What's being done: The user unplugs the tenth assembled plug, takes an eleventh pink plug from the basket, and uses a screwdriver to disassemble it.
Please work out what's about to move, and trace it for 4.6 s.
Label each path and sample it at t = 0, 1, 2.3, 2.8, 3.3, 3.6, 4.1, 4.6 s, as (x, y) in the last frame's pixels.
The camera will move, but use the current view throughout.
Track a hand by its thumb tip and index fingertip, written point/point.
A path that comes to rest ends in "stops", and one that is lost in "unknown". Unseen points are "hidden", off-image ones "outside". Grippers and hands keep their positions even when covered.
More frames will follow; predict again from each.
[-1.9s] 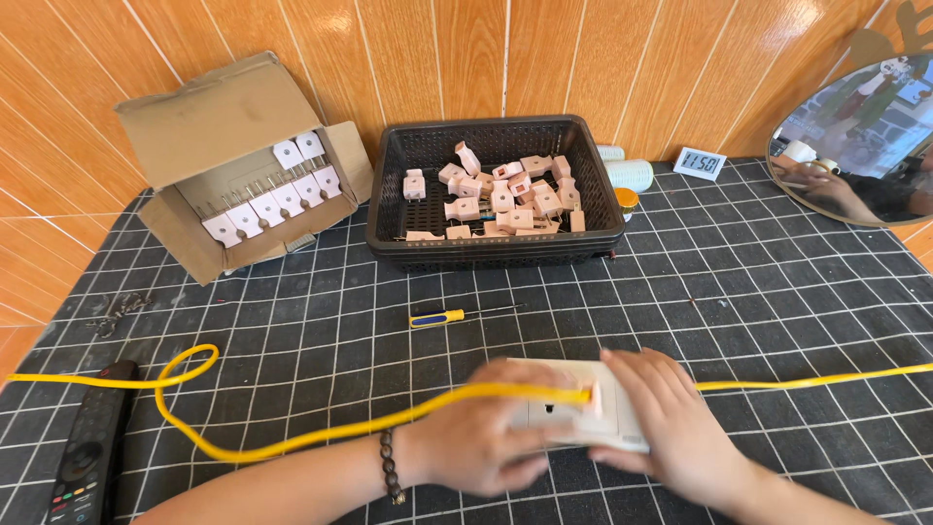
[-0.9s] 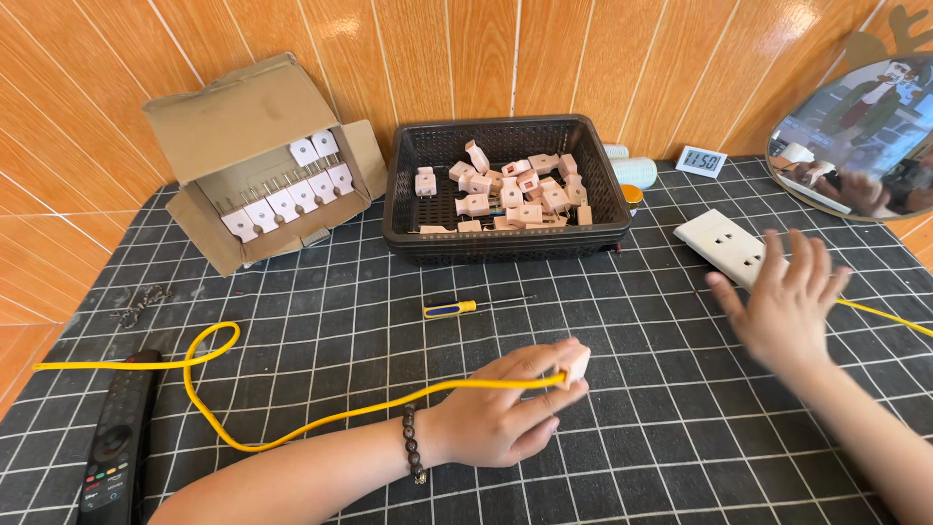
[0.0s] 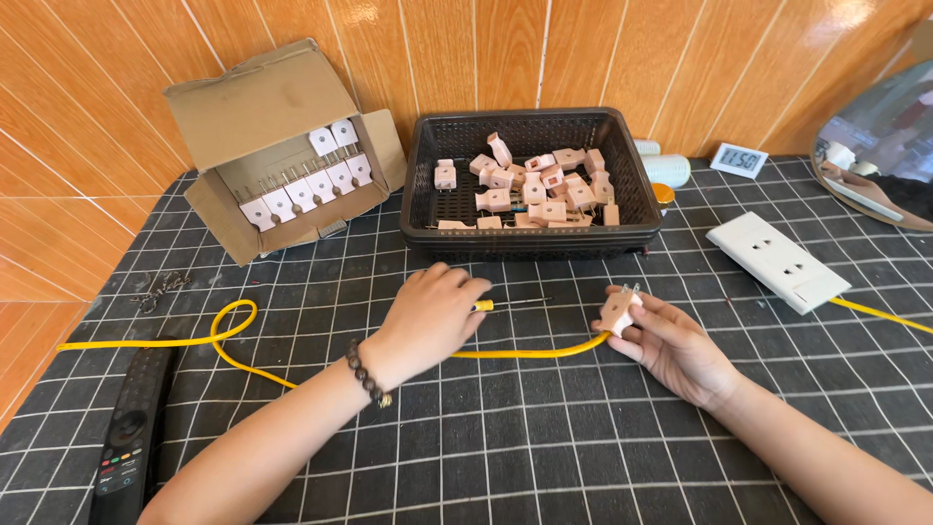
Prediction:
yellow cable: (277, 379) (328, 391) (320, 390) (316, 390) stops
yellow and blue screwdriver: (484, 306) (540, 328) (531, 325) (515, 328) (516, 322) (513, 321) (513, 322) (517, 328)
pink plug body: (620, 311) (617, 312) (608, 320) stops
left hand: (480, 318)/(487, 295) (521, 343)/(550, 328) (514, 329)/(529, 323) (507, 320)/(517, 314) (513, 334)/(526, 304) (511, 333)/(523, 303) (508, 323)/(518, 309) (513, 322)/(523, 316)
right hand: (632, 306)/(606, 289) (628, 324)/(609, 282) (616, 330)/(607, 294) stops

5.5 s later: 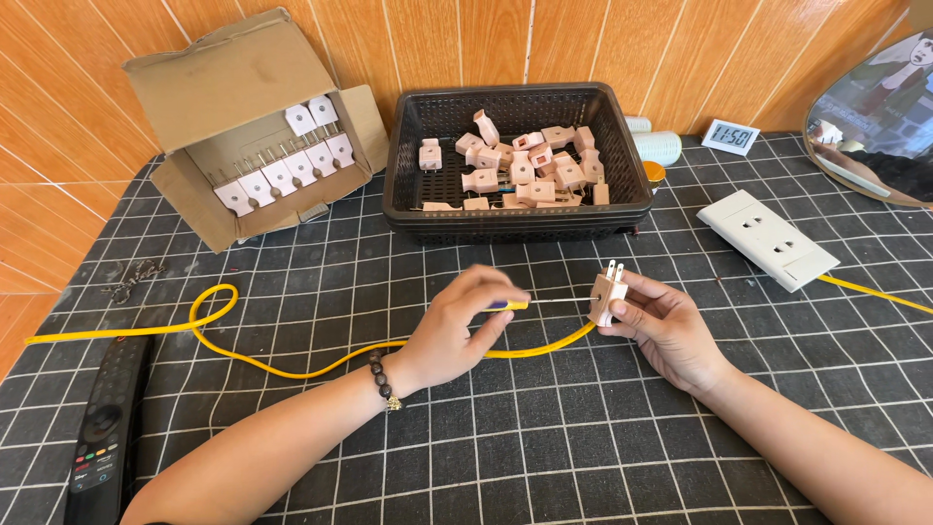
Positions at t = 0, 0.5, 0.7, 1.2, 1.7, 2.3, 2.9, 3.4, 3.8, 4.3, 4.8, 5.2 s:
yellow and blue screwdriver: (518, 303) (516, 302) (513, 300) (511, 309) (522, 325) (524, 381) (524, 322) stops
pink plug body: (606, 299) (604, 302) (607, 301) (615, 299) (638, 288) (643, 282) stops
pink plug cover half: hidden hidden hidden (596, 298) (553, 314) stops
metal plug prong: hidden hidden hidden hidden (601, 289) (604, 303) (611, 312) stops
left hand: (510, 310)/(525, 295) (506, 296)/(517, 294) (513, 314)/(521, 290) (501, 299)/(509, 303) (524, 330)/(524, 313) (538, 374)/(519, 362) (515, 329)/(528, 317) (514, 325)/(529, 317) (512, 323)/(529, 314) (509, 322)/(525, 312) (505, 316)/(520, 309) (515, 323)/(530, 306)
right hand: (612, 307)/(606, 271) (610, 311)/(602, 273) (611, 310)/(603, 272) (614, 300)/(602, 274) (622, 294)/(618, 273) (615, 304)/(601, 300) (621, 304)/(611, 301) (619, 309)/(612, 305) (618, 307)/(612, 305) (615, 310)/(609, 306) (609, 312)/(606, 309) (614, 306)/(610, 302)

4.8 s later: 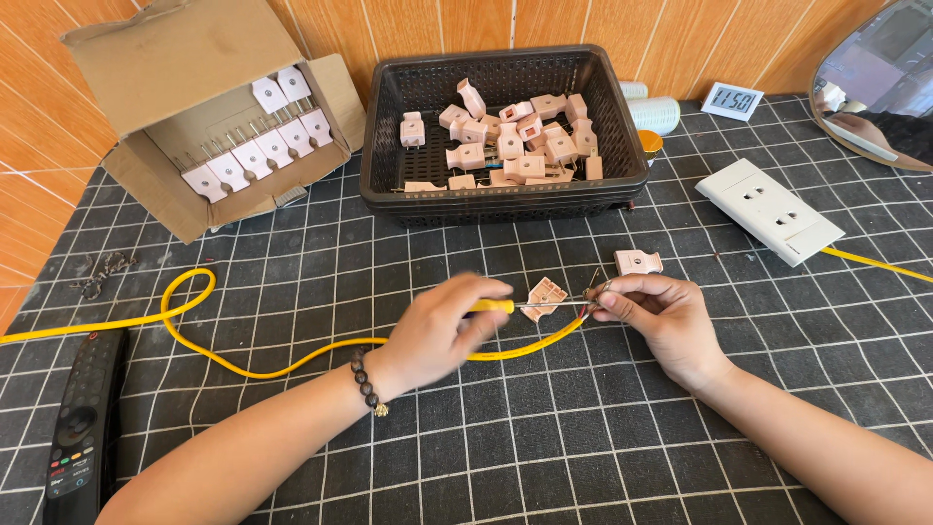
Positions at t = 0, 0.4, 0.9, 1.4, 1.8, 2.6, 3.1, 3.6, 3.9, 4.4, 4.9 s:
yellow and blue screwdriver: (503, 306) (509, 306) (523, 349) (518, 370) (520, 365) (509, 308) (506, 309) (509, 311) (509, 314) (515, 313) (506, 310)
left hand: (492, 304)/(507, 296) (502, 311)/(517, 292) (527, 362)/(525, 337) (518, 368)/(511, 359) (524, 370)/(519, 354) (502, 314)/(512, 303) (500, 314)/(508, 303) (504, 314)/(513, 307) (502, 317)/(516, 304) (501, 313)/(515, 304) (499, 311)/(508, 301)
right hand: (602, 295)/(599, 291) (607, 288)/(603, 284) (612, 282)/(605, 281) (606, 293)/(594, 267) (611, 291)/(594, 284) (616, 282)/(602, 274) (614, 282)/(600, 274) (606, 291)/(597, 286) stops

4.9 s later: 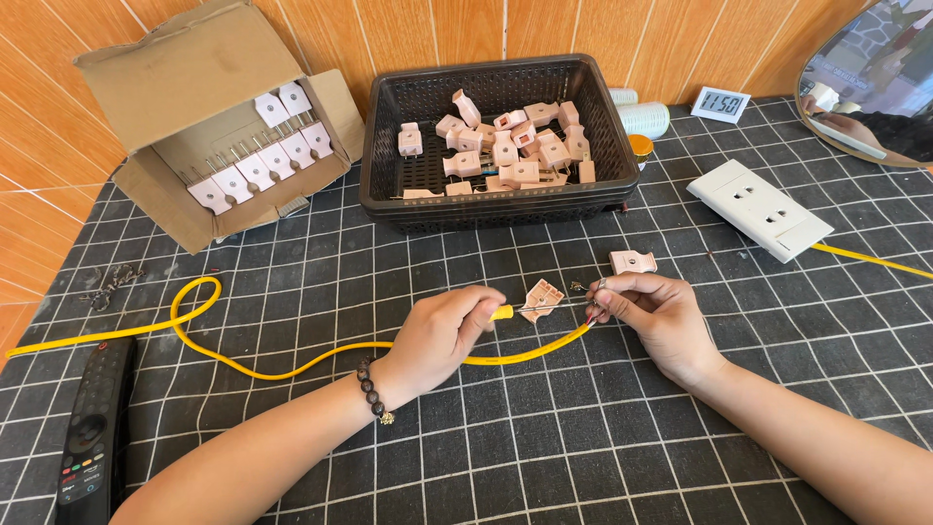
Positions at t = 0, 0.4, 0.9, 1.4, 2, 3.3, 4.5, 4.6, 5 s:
yellow and blue screwdriver: (503, 312) (499, 321) (517, 365) (525, 313) (517, 432) (516, 421) (513, 415) (511, 406) (503, 393)
pink plug body: (633, 262) (633, 262) (633, 262) (633, 262) (633, 262) (623, 314) (580, 348) (582, 335) (597, 307)
metal plug prong: (598, 295) (595, 296) (602, 308) (610, 288) (549, 391) (557, 407) (558, 399) (556, 390) (553, 376)
left hand: (496, 313)/(505, 303) (507, 323)/(513, 299) (526, 373)/(524, 359) (503, 337)/(506, 330) (552, 411)/(558, 406) (537, 393)/(539, 393) (537, 391)/(538, 391) (532, 382)/(536, 385) (532, 369)/(533, 373)
right hand: (598, 295)/(593, 290) (597, 295)/(590, 291) (601, 291)/(589, 304) (617, 272)/(605, 276) (565, 402)/(547, 377) (630, 265)/(599, 280) (580, 361)/(559, 328) (585, 351)/(564, 333) (594, 321)/(586, 305)

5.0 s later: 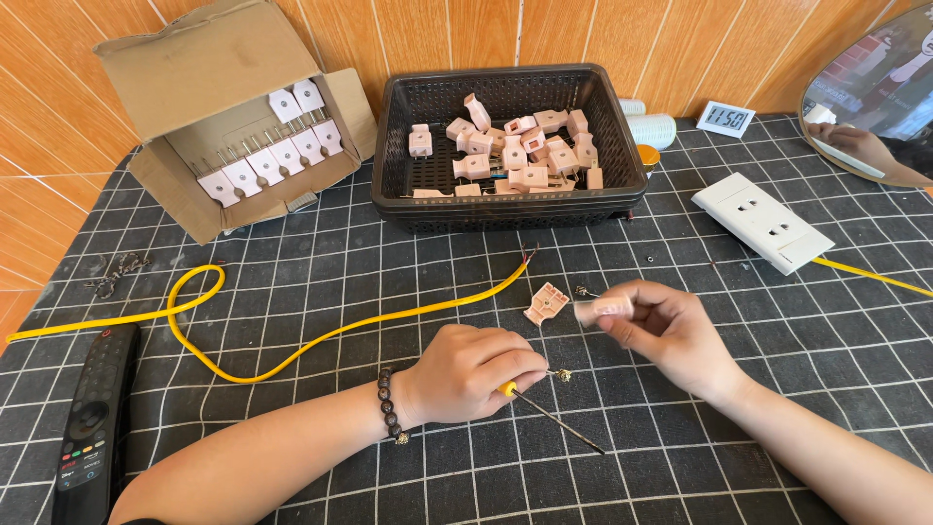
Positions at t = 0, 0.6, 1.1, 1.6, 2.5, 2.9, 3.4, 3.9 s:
yellow and blue screwdriver: (510, 389) (506, 388) (517, 381) (519, 378) (510, 333) (531, 333) (529, 329) (528, 325)
pink plug body: (604, 309) (594, 326) (571, 369) (580, 368) (639, 294) (641, 290) (634, 292) (629, 290)
metal plug prong: (560, 375) (557, 367) (560, 366) (563, 362) (620, 280) (622, 276) (615, 277) (610, 276)
left hand: (539, 367)/(541, 371) (536, 363)/(541, 368) (538, 360)/(541, 365) (540, 361)/(542, 361) (521, 344)/(524, 295) (528, 345)/(550, 314) (527, 341)/(547, 310) (525, 336)/(543, 306)
right hand: (600, 324)/(592, 308) (596, 341)/(571, 329) (562, 384)/(547, 374) (567, 374)/(555, 375) (624, 295)/(624, 279) stops

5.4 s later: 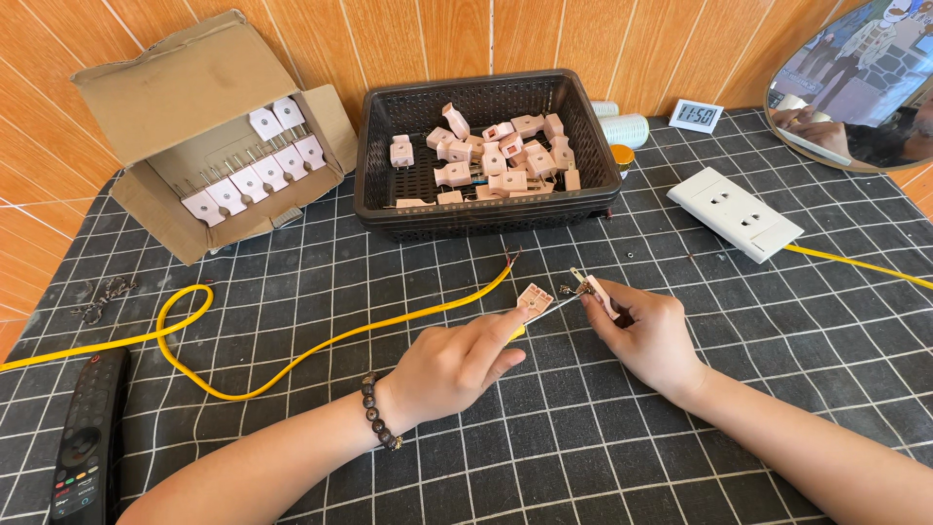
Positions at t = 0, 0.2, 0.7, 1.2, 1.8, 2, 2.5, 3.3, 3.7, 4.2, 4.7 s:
yellow and blue screwdriver: (518, 331) (511, 325) (503, 321) (522, 333) (513, 337) (486, 327) (499, 350) (474, 338) (480, 345) (471, 349) (517, 341)
pink plug body: (599, 296) (601, 295) (600, 282) (599, 281) (592, 281) (597, 282) (575, 362) (552, 346) (551, 353) (556, 356) (611, 289)
metal plug prong: (567, 290) (567, 290) (567, 290) (567, 290) (565, 292) (567, 295) (532, 381) (533, 345) (534, 349) (542, 350) (603, 273)
metal plug prong: (583, 283) (583, 281) (587, 268) (592, 267) (585, 266) (590, 264) (560, 342) (543, 329) (540, 334) (548, 334) (619, 272)
left hand: (515, 347)/(532, 317) (511, 342)/(535, 324) (505, 336)/(536, 317) (508, 340)/(537, 332) (501, 324)/(528, 319) (512, 331)/(521, 315) (533, 358)/(550, 363) (518, 337)/(527, 331) (520, 340)/(528, 340) (510, 330)/(531, 326) (525, 351)/(537, 333)
right hand: (592, 298)/(588, 287) (592, 298)/(590, 286) (594, 282)/(590, 288) (599, 270)/(578, 283) (591, 271)/(569, 283) (599, 272)/(573, 281) (575, 351)/(535, 371) (554, 339)/(541, 365) (550, 348)/(540, 374) (548, 362)/(542, 374) (601, 287)/(591, 289)

